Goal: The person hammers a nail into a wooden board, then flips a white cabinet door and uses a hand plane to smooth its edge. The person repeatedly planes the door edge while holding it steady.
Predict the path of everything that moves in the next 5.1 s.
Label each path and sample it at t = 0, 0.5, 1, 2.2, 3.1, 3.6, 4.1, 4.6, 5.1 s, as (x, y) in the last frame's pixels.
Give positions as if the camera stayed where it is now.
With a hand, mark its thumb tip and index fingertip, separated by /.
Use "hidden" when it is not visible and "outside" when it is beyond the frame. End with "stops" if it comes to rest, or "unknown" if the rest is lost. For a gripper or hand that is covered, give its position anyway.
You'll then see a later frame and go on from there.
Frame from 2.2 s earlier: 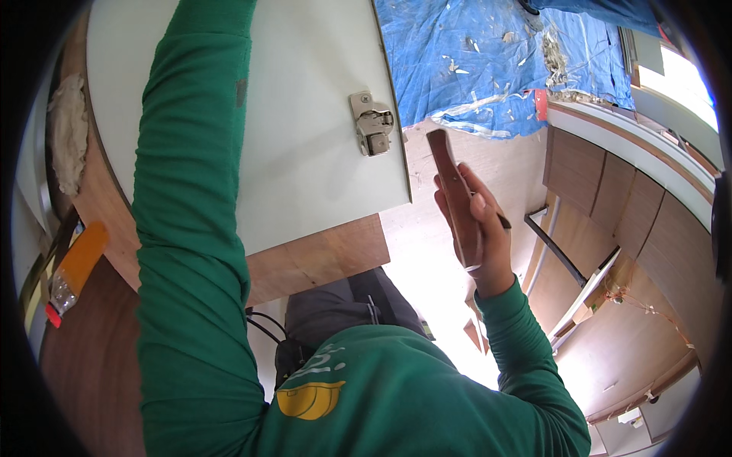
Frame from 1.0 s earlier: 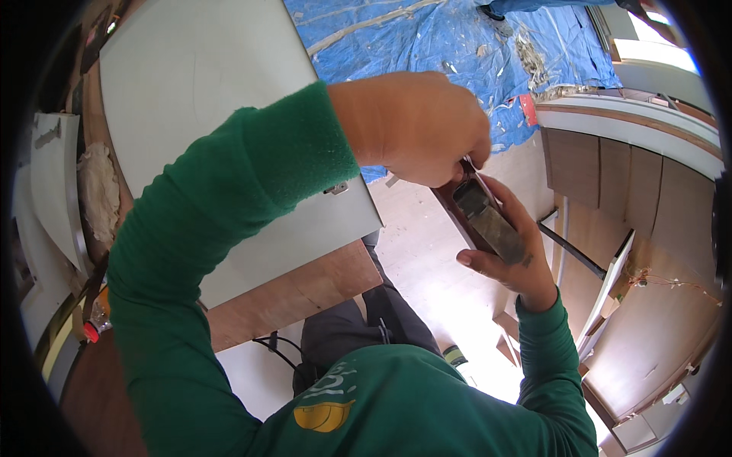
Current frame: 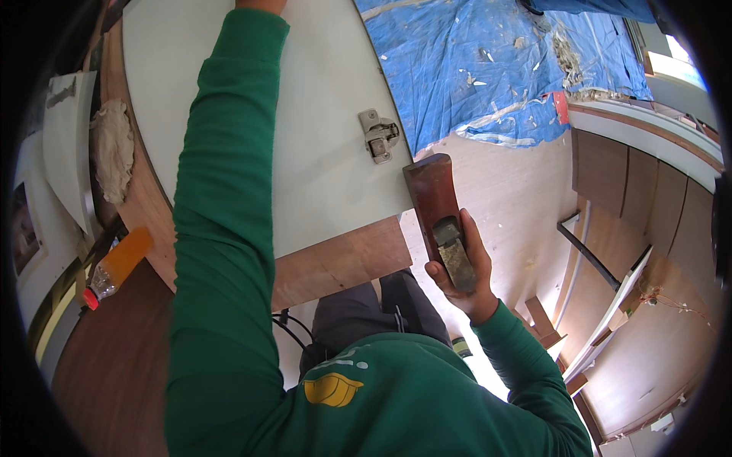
wooden hand plane: (439, 223) (437, 215) (437, 219) (420, 149) (409, 116) (402, 95) (377, 34) outside outside
right hand: (427, 263)/(465, 209) (422, 253)/(464, 193) (422, 259)/(463, 199) (406, 202)/(434, 126) unknown

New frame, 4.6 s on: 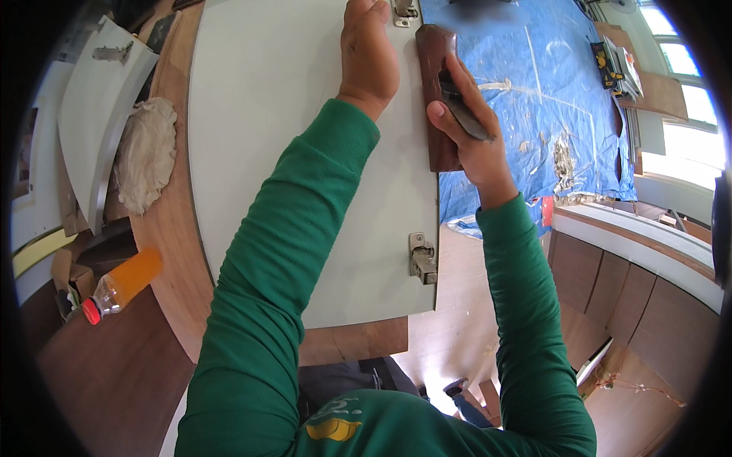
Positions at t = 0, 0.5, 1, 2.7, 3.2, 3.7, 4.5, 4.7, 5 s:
wooden hand plane: (441, 94) (434, 28) (455, 9) (441, 322) (442, 319) (442, 303) (449, 211) (450, 188) (444, 125)
right hand: (426, 109)/(448, 58) (422, 29)/(432, 3) (454, 2)/outside (415, 351)/(448, 307) (418, 349)/(449, 304) (418, 338)/(446, 289) (435, 252)/(460, 182) (434, 226)/(462, 157) (429, 150)/(454, 90)

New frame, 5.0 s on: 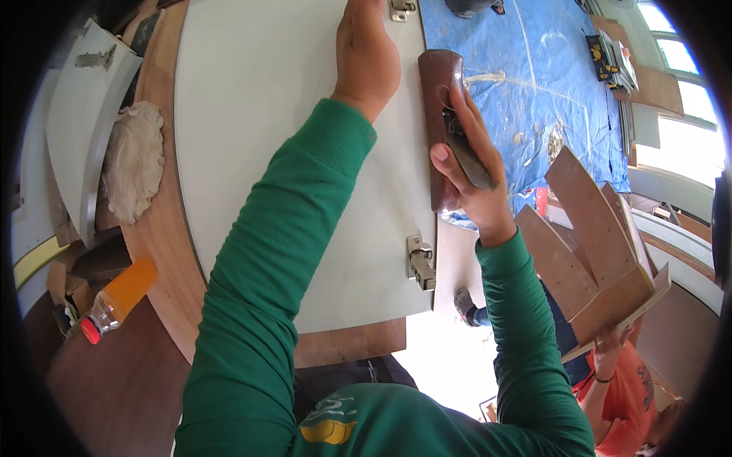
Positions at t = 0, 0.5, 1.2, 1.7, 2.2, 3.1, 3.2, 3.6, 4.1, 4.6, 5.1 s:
wooden hand plane: (444, 126) (437, 12) (455, 302) (440, 316) (439, 303) (446, 205) (447, 192) (436, 77) (463, 26) (455, 306) (440, 315)
left hand: (370, 1)/outside outside outside outside outside (376, 7)/outside (375, 7)/outside outside outside outside outside
right hand: (428, 152)/(455, 89) (432, 2)/outside (439, 335)/(466, 280) (415, 349)/(446, 306) (417, 337)/(446, 288) (431, 239)/(456, 173) (431, 224)/(457, 158) (421, 90)/(445, 42) (459, 26)/(470, 4) (439, 341)/(467, 291) (416, 348)/(448, 304)

